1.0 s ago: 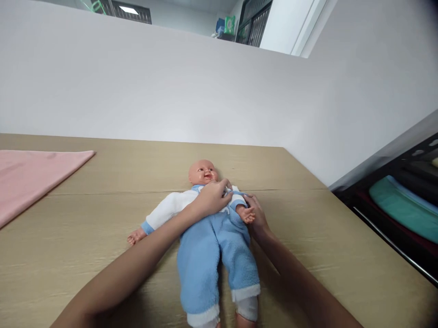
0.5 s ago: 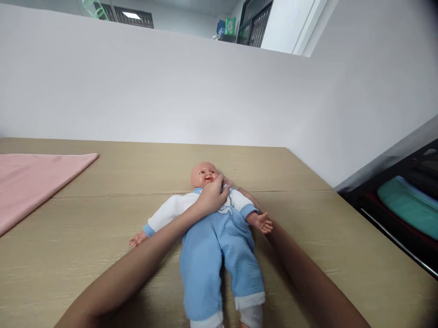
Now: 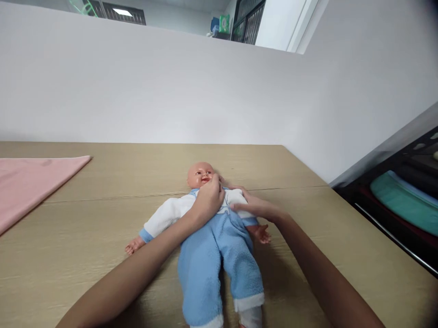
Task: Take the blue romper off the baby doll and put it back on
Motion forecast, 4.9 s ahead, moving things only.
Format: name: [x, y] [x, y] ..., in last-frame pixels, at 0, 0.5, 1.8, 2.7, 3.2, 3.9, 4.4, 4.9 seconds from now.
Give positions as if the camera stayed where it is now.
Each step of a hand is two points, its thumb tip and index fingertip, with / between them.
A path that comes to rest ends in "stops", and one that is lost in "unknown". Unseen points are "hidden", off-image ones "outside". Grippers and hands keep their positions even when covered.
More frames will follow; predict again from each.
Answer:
baby doll in blue romper: [214, 230] [215, 229] [213, 228] [211, 226] stops
left hand: [219, 188]/[223, 182] [219, 188]/[222, 185] [183, 229]/[184, 230] [182, 218]/[180, 225] [179, 296]/[168, 263] outside/[182, 315] outside/[198, 308] outside/[227, 294]
right hand: [234, 204]/[232, 190] [251, 208]/[249, 202] unknown

